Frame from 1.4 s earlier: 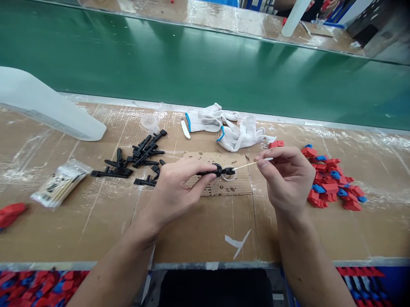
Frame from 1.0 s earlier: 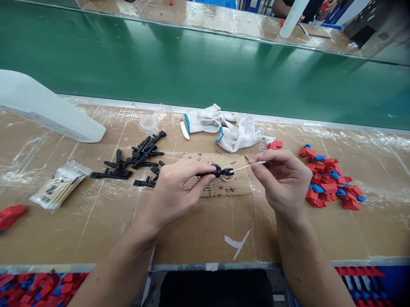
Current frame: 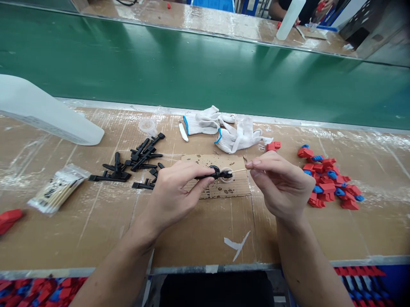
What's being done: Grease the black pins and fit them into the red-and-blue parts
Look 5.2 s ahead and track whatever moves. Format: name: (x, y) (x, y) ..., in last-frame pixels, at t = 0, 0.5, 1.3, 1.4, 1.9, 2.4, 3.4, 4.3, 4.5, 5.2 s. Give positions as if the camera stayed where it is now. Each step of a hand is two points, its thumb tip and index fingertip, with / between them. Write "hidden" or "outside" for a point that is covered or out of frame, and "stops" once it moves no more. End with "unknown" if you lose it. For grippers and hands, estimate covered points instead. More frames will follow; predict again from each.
wooden cotton swab: (241, 171) (241, 171) (241, 171) (241, 171) (241, 172) (240, 171) (242, 170) (233, 176) (228, 180) (228, 180)
black plastic pin: (214, 174) (214, 174) (214, 175) (214, 175) (214, 174) (214, 175) (217, 171) (218, 191) (221, 201) (234, 237)
left hand: (212, 177)/(217, 175) (212, 177)/(218, 176) (212, 178)/(217, 176) (212, 178)/(218, 177) (212, 178)/(218, 177) (213, 178)/(218, 176) (205, 175)/(215, 177) (204, 191)/(214, 191) (209, 198)/(220, 200) (225, 225)/(234, 235)
right hand: (252, 172)/(251, 166) (251, 172)/(250, 164) (252, 172)/(251, 164) (252, 171)/(252, 163) (251, 172)/(253, 165) (249, 174)/(250, 168) (253, 172)/(259, 166) (243, 174)/(236, 170) (252, 172)/(246, 166) (239, 215)/(233, 229)

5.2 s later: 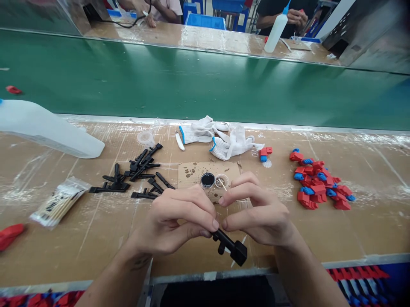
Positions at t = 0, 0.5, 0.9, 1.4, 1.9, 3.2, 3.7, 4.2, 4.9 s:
black plastic pin: (223, 239) (219, 256) (220, 258) (218, 266) (220, 254) (248, 232) (248, 235) (249, 236) (254, 266)
red-and-blue plastic part: hidden hidden hidden hidden hidden (295, 234) (284, 229) (259, 252) (266, 283)
left hand: (215, 229)/(222, 238) (209, 243)/(217, 250) (211, 248)/(219, 251) (212, 259)/(218, 252) (210, 250)/(217, 244) (250, 232)/(248, 231) (257, 236)/(244, 229) (254, 245)/(249, 238) (257, 267)/(239, 286)
right hand: (229, 219)/(224, 233) (264, 229)/(259, 237) (330, 274)/(330, 286) outside outside (303, 249)/(294, 224) (290, 230)/(289, 227) (262, 250)/(249, 233) (262, 277)/(264, 274)

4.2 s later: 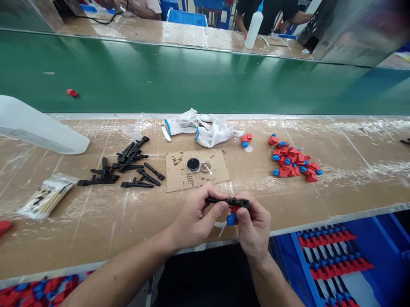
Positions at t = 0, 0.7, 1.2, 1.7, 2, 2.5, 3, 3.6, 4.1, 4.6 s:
black plastic pin: (227, 201) (232, 226) (232, 233) (235, 230) (232, 195) (230, 206) (232, 209) (232, 208) (230, 214) (229, 214)
red-and-blue plastic part: (235, 214) (243, 238) (245, 244) (262, 214) (271, 199) (257, 194) (248, 199) (251, 201) (249, 205) (246, 205)
left hand: (228, 205)/(226, 202) (233, 224)/(220, 243) (229, 229)/(215, 250) (232, 226)/(223, 246) (229, 191)/(222, 208) (229, 208)/(228, 210) (230, 209)/(230, 211) (233, 210)/(228, 209) (238, 226)/(239, 193) (236, 224)/(237, 194)
right hand: (237, 211)/(228, 202) (238, 232)/(242, 233) (236, 231)/(246, 238) (240, 229)/(248, 231) (270, 204)/(271, 190) (257, 193)/(260, 187) (248, 194)/(250, 193) (243, 217)/(242, 191) (235, 224)/(239, 195) (233, 226)/(235, 194)

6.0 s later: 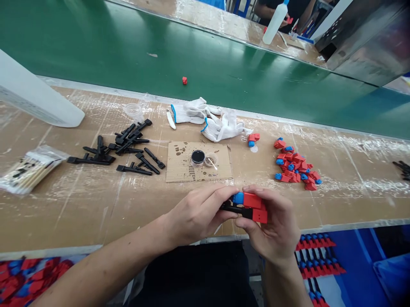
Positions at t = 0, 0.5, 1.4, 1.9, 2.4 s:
black plastic pin: (234, 209) (236, 210) (237, 222) (237, 218) (234, 214)
red-and-blue plastic part: (252, 205) (255, 206) (253, 216) (252, 212) (250, 208)
left hand: (238, 217)/(242, 195) (243, 222)/(244, 195) (248, 233)/(232, 219) (248, 229)/(236, 211) (245, 221)/(237, 210)
right hand: (235, 219)/(256, 194) (242, 225)/(261, 193) (245, 235)/(245, 206) (241, 231)/(246, 197) (238, 220)/(241, 200)

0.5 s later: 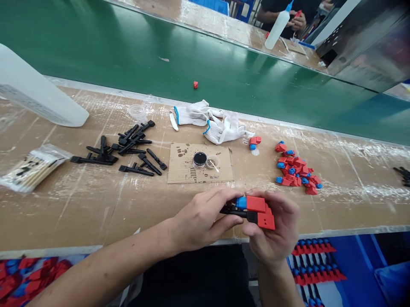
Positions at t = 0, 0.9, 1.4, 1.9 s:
black plastic pin: (238, 212) (239, 224) (239, 221) (235, 216)
red-and-blue plastic part: (257, 209) (255, 219) (254, 215) (251, 211)
left hand: (246, 225)/(246, 198) (250, 236)/(233, 221) (250, 232)/(238, 213) (246, 224)/(238, 213)
right hand: (244, 228)/(263, 196) (247, 238)/(247, 209) (243, 234)/(248, 200) (240, 222)/(243, 202)

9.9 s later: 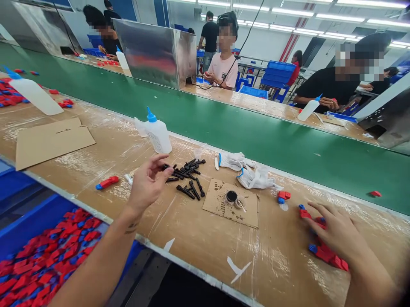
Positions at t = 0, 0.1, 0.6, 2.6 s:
black plastic pin: (168, 167) (173, 170) (214, 174) (238, 287)
left hand: (173, 169)/(168, 159) (182, 169)/(172, 160) (220, 169)/(226, 168) (230, 300)/(222, 287)
right hand: (306, 214)/(306, 205) (302, 210)/(300, 198) (244, 220)/(241, 208) (236, 290)/(235, 284)

